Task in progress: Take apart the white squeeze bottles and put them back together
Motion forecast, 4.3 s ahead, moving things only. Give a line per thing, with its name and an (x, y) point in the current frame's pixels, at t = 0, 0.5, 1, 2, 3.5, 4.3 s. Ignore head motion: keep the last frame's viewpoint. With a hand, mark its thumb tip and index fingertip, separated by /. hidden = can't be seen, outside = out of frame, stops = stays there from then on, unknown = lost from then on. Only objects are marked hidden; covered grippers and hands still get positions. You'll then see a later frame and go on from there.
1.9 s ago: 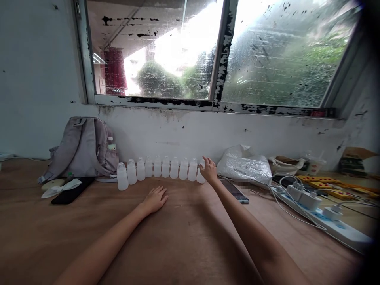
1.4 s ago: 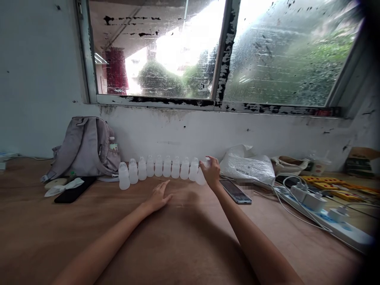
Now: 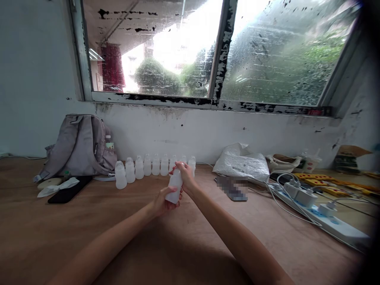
white plastic bottle: (174, 190) (165, 188) (163, 187) (172, 189) (162, 183) hidden
clear bottle cap: (178, 169) (190, 164) (202, 181) (203, 186) stops
white screw ring: hidden (167, 177) (164, 176) (177, 174) (170, 180) (169, 182)
clear silicone nipple: hidden (168, 170) (165, 169) hidden (175, 180) (175, 180)
left hand: (176, 188)/(181, 192) (172, 190)/(168, 189) (170, 187)/(167, 188) (173, 184)/(180, 191) (160, 190)/(159, 181) unknown
right hand: (175, 162)/(176, 164) (186, 163)/(186, 162) (199, 184)/(200, 179) (175, 168)/(171, 173) (175, 173)/(174, 179) (174, 176)/(177, 179)

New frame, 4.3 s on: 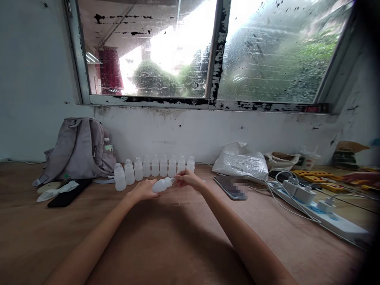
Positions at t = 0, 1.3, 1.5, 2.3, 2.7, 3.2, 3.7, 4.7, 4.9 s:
white plastic bottle: hidden (165, 179) (182, 166) (198, 172) stops
white screw ring: (169, 182) (175, 192) (175, 192) (175, 190) (170, 186) (169, 189) (169, 191) (150, 185) (149, 186)
right hand: (174, 176)/(176, 180) (168, 175)/(168, 165) (184, 162)/(188, 153) (198, 172)/(201, 163) (175, 180)/(175, 177) (171, 190)/(170, 187) stops

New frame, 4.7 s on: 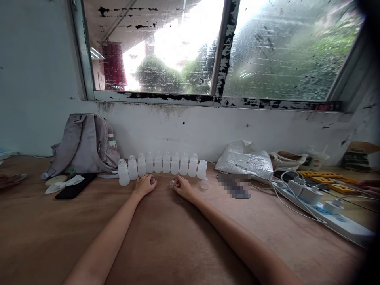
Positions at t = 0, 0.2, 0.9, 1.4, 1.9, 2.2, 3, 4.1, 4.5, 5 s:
white plastic bottle: (193, 167) (193, 167) (192, 168) (193, 169) (174, 182) (174, 185) (178, 191) (172, 191) (175, 190) (180, 181)
clear bottle cap: (194, 157) (194, 157) (193, 157) (195, 158) (181, 165) (181, 167) (184, 171) stops
left hand: (156, 181)/(154, 179) (155, 181)/(153, 180) (153, 182)/(154, 178) (158, 178)/(159, 175) (185, 176)/(182, 175) (183, 176)/(183, 179) (187, 182)/(187, 185) (179, 179)/(185, 186) (185, 186)/(185, 186) (185, 188)/(182, 182)
right hand: (176, 186)/(174, 182) (176, 185)/(175, 182) (192, 161)/(189, 156) (193, 160)/(195, 155) (181, 163)/(178, 161) (182, 162)/(179, 161) (179, 161)/(179, 165) (182, 159)/(178, 157) (181, 161)/(179, 161) (184, 161)/(184, 162)

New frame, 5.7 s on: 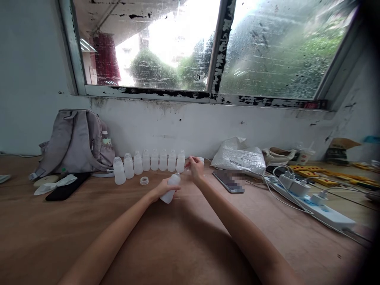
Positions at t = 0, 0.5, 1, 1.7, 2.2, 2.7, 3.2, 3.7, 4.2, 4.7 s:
clear bottle cap: (188, 165) (190, 176) (192, 179) (194, 179) (194, 180) (194, 180) (194, 180) (194, 180) (198, 184) (198, 184)
white screw ring: (176, 180) (169, 175) (169, 175) (169, 175) (169, 174) (169, 174) (169, 174) (168, 174) (174, 175) (179, 172)
clear silicone nipple: (178, 174) (170, 169) (170, 169) (170, 168) (170, 168) (169, 168) (170, 169) (169, 169) (176, 169) (177, 167)
left hand: (179, 187)/(177, 186) (174, 180)/(172, 180) (175, 179)/(172, 180) (175, 179)/(172, 180) (174, 179)/(172, 181) (174, 179)/(172, 181) (174, 179)/(172, 181) (174, 179)/(172, 180) (182, 182)/(177, 179) (180, 172)/(185, 178)
right hand: (189, 157)/(188, 160) (186, 177)/(188, 173) (192, 177)/(190, 172) (197, 176)/(193, 173) (203, 176)/(200, 175) (201, 176)/(206, 177) (199, 169)/(205, 171) (190, 180)/(191, 179) (177, 167)/(182, 174) (174, 164)/(176, 169)

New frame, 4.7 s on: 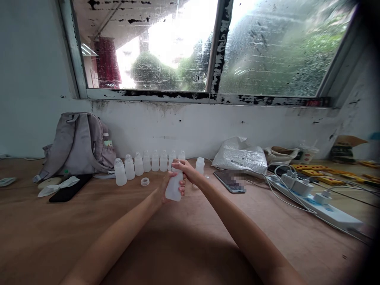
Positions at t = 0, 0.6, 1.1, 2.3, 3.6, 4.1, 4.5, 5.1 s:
white plastic bottle: (174, 188) (173, 185) (166, 177) (189, 163) stops
white screw ring: (178, 172) (175, 171) (180, 174) (178, 191) (167, 185) (166, 184) (157, 181) (155, 181)
clear silicone nipple: (176, 167) (178, 164) (182, 169) (180, 186) (170, 185) (172, 184) (178, 182) (175, 181)
left hand: (178, 171)/(184, 178) (176, 178)/(179, 180) (172, 178)/(169, 170) (184, 196)/(180, 187) (168, 189)/(170, 180) (168, 187)/(169, 179) (160, 183)/(157, 179) (160, 182)/(155, 174)
right hand: (173, 164)/(175, 169) (182, 159)/(180, 166) (181, 170)/(181, 170) (194, 158)/(193, 158) (171, 187)/(169, 184) (174, 184)/(171, 181) (179, 181)/(178, 178) (178, 182)/(176, 178)

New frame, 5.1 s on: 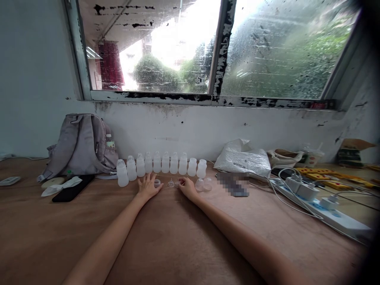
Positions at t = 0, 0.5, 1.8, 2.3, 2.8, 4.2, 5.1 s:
white plastic bottle: (183, 165) (183, 165) (182, 167) (175, 178) (179, 186) (164, 186) (171, 187)
clear bottle cap: (184, 155) (184, 155) (185, 156) (178, 161) (180, 167) hidden hidden
left hand: (162, 184)/(157, 176) (158, 183)/(157, 180) (157, 180)/(155, 177) (182, 175)/(174, 165) (184, 172)/(186, 178) (169, 176)/(168, 179) (179, 179)/(178, 176)
right hand: (180, 184)/(178, 181) (180, 185)/(176, 181) (184, 158)/(184, 155) (179, 155)/(178, 153) (176, 159)/(173, 159) unknown

